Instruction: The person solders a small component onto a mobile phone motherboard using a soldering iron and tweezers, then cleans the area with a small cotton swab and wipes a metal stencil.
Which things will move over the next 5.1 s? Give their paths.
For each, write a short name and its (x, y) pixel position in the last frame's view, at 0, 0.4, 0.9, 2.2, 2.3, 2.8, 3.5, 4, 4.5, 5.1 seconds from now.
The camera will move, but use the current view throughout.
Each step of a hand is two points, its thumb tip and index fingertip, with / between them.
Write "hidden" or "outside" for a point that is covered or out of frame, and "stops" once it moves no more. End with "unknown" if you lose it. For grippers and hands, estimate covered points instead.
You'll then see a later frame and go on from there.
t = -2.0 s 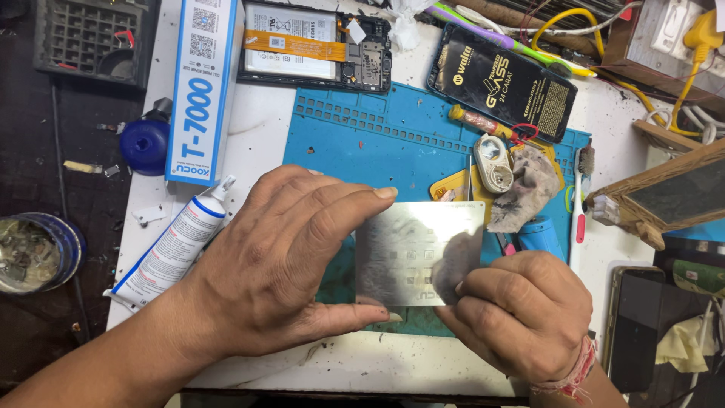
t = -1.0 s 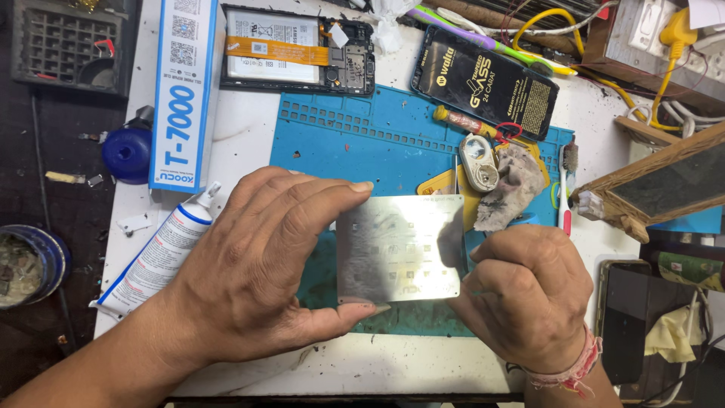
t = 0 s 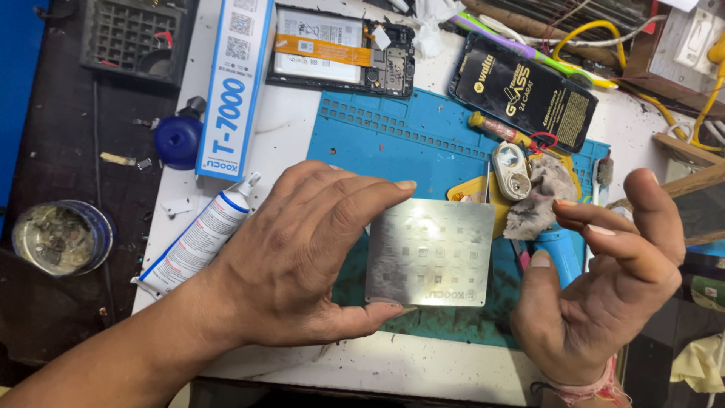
square metal stencil: (429, 252) (426, 252) (426, 257) (434, 262) (434, 262) (431, 265) stops
left hand: (396, 313)/(400, 185) (397, 315)/(398, 186) (394, 316)/(404, 192) (408, 322)/(417, 197) (409, 322)/(415, 198) (406, 325)/(411, 199) (404, 330)/(412, 198) (402, 331)/(409, 198) (403, 329)/(413, 197) (409, 329)/(414, 199)
right hand: (546, 254)/(602, 234) (537, 253)/(601, 239) (525, 255)/(579, 240) (502, 253)/(510, 217) (502, 253)/(510, 217) (500, 252)/(507, 218) (497, 254)/(504, 219) stops

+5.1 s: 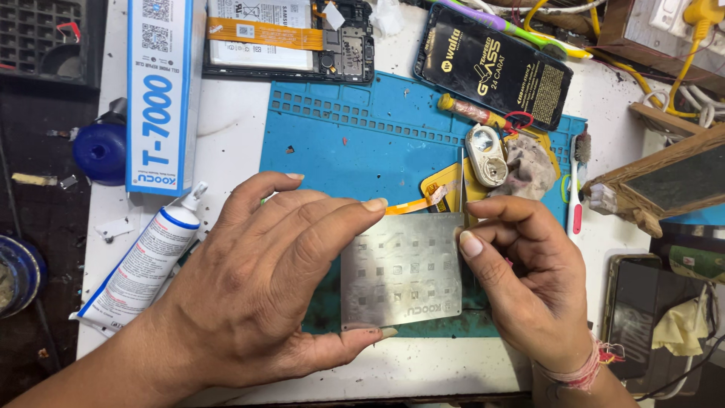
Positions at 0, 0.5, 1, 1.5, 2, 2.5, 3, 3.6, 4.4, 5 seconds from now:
square metal stencil: (401, 271) (403, 269) (376, 193) (457, 219) (405, 313) (399, 304) (392, 365) (381, 336) (380, 325) (379, 324)
left hand: (380, 345)/(370, 209) (384, 344)/(374, 208) (366, 284)/(282, 159) (395, 339)/(361, 228) (351, 379)/(384, 276) (348, 362)/(372, 268) outside/(353, 342) (352, 398)/(342, 310) (359, 377)/(342, 302) (355, 375)/(343, 304)
right hand: (470, 246)/(478, 208) (471, 247)/(479, 209) (497, 244)/(491, 211) (498, 238)/(517, 235) (433, 283)/(424, 270) (441, 262)/(447, 233) outside/(385, 337) (389, 374)/(385, 312) (390, 364)/(385, 301) (387, 358)/(384, 301)

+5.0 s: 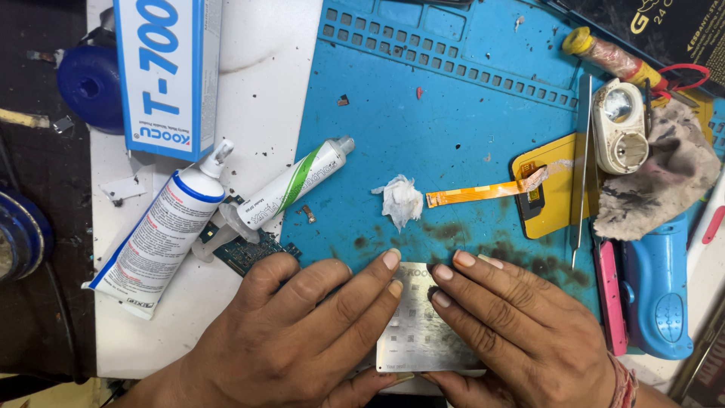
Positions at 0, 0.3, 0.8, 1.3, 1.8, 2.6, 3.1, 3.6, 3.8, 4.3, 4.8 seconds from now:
square metal stencil: (429, 317) (429, 317) (429, 316) (451, 305) (471, 300) (477, 252) (490, 264) (483, 273) (362, 229) (277, 212) (271, 202)
left hand: (394, 372)/(390, 288) (394, 369)/(390, 287) (397, 367)/(392, 289) (382, 334)/(394, 264) (378, 310)/(403, 261) (423, 322)/(430, 303) (451, 343)/(461, 338) (431, 349)/(450, 336) (289, 349)/(315, 307) (195, 334)/(201, 309) (188, 321)/(189, 287)
right hand: (432, 354)/(440, 292) (436, 348)/(441, 292) (435, 350)/(440, 291) (486, 375)/(457, 290) (493, 377)/(469, 282) (561, 322)/(666, 352) (476, 346)/(512, 389) (467, 378)/(514, 407) (476, 348)/(522, 384) (418, 289)/(429, 306) (419, 303)/(414, 296)

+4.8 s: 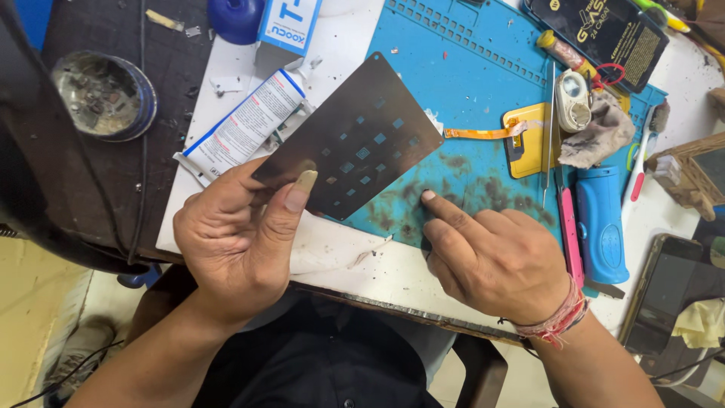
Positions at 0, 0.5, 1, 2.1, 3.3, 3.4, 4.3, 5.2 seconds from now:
square metal stencil: (349, 137) (346, 178) (337, 211) (328, 210) stops
white tissue wad: (435, 121) (435, 121) (443, 135) (437, 281) (438, 292) (430, 273) (445, 232) (429, 213)
small white tissue scrap: hidden hidden hidden (457, 252) (524, 156) stops
left hand: (297, 193)/(301, 170) (296, 191)/(288, 140) (341, 226)/(335, 186) (433, 297)/(448, 291) (425, 310)/(431, 293) (408, 292)/(411, 271) (456, 239)/(470, 174) (430, 294)/(425, 220)
right hand: (439, 236)/(439, 223) (453, 230)/(453, 226) (450, 149)/(458, 138) (501, 291)/(484, 283) (471, 292)/(463, 273) (474, 245)/(483, 225) (510, 227)/(540, 222) (436, 219)/(458, 216)

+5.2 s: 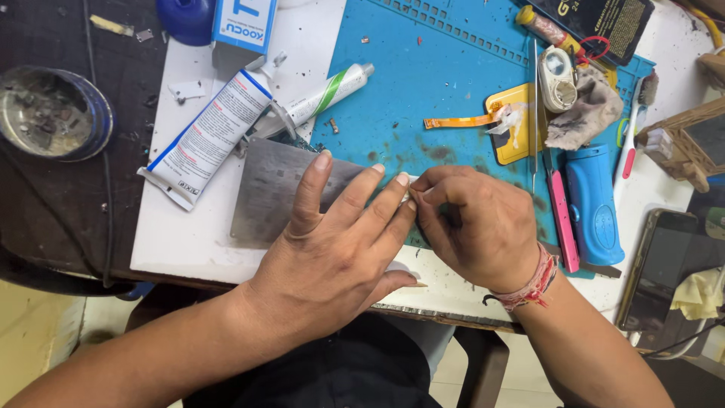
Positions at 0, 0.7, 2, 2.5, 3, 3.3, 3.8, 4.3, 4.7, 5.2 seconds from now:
square metal stencil: (297, 193) (297, 193) (297, 193) (297, 193) (297, 193) (297, 193) (297, 193) (358, 237) (417, 241) (429, 239)
left hand: (414, 274)/(404, 197) (408, 279)/(406, 198) (414, 259)/(397, 189) (420, 254)/(398, 191) (419, 258)/(397, 188) (417, 256)/(399, 185) (328, 266)/(331, 147) (359, 299)/(362, 176) (401, 308)/(416, 192) (406, 290)/(398, 228)
right hand: (416, 195)/(437, 190) (457, 204)/(459, 180) (468, 207)/(452, 176) (462, 204)/(456, 170) (431, 192)/(458, 156) (429, 194)/(456, 156) (460, 188)/(480, 160) (470, 206)/(513, 163) (435, 283)/(438, 207) (432, 292)/(447, 218)

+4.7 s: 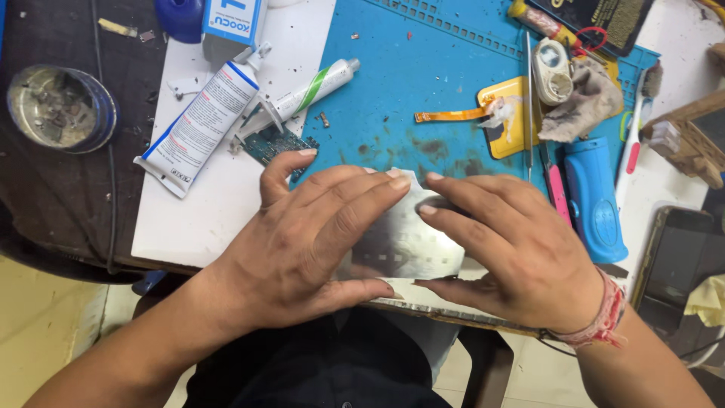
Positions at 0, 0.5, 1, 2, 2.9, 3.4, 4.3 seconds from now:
square metal stencil: (406, 236) (420, 248) (430, 240) (437, 238) (483, 217) (470, 219) (455, 218)
left hand: (389, 302)/(397, 187) (395, 284)/(388, 223) (393, 270)/(388, 215) (393, 263)/(396, 212) (392, 268)/(391, 220) (397, 269)/(388, 228) (405, 275)/(407, 219)
right hand: (426, 278)/(426, 202) (424, 287)/(439, 214) (432, 270)/(446, 209) (440, 265)/(447, 209) (472, 247)/(496, 191) (464, 244)/(516, 183) (457, 271)/(531, 169)

